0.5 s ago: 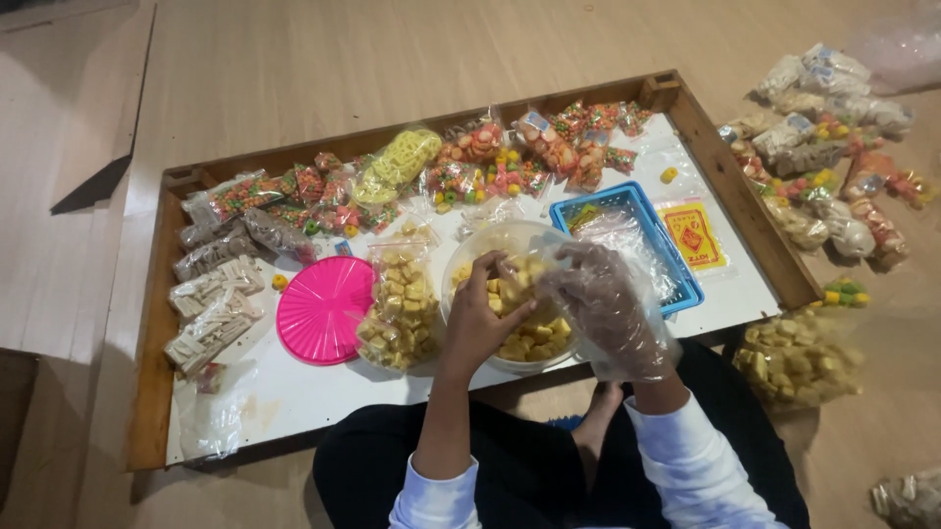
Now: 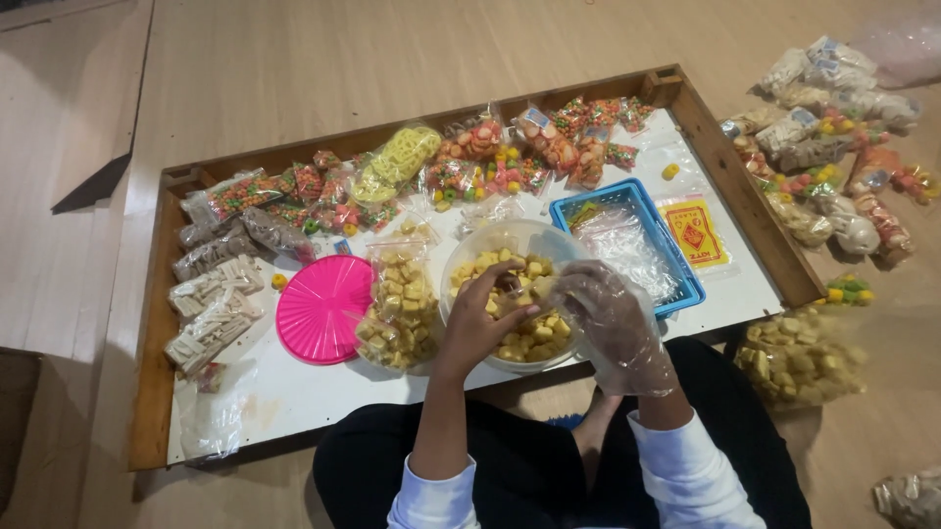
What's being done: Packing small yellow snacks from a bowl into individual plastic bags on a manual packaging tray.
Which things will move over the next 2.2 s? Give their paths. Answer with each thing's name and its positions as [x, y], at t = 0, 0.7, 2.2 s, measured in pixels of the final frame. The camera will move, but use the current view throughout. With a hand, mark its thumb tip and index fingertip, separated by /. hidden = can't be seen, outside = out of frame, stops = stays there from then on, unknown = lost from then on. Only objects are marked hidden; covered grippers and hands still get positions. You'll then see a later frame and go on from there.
small clear plastic bag of yellow snacks: [526, 294] [532, 307] [524, 326]
left hand: [538, 313]/[520, 268] [527, 297]/[521, 300] [540, 338]/[528, 310]
right hand: [560, 296]/[554, 288] [565, 288]/[558, 285] [551, 312]/[553, 311]

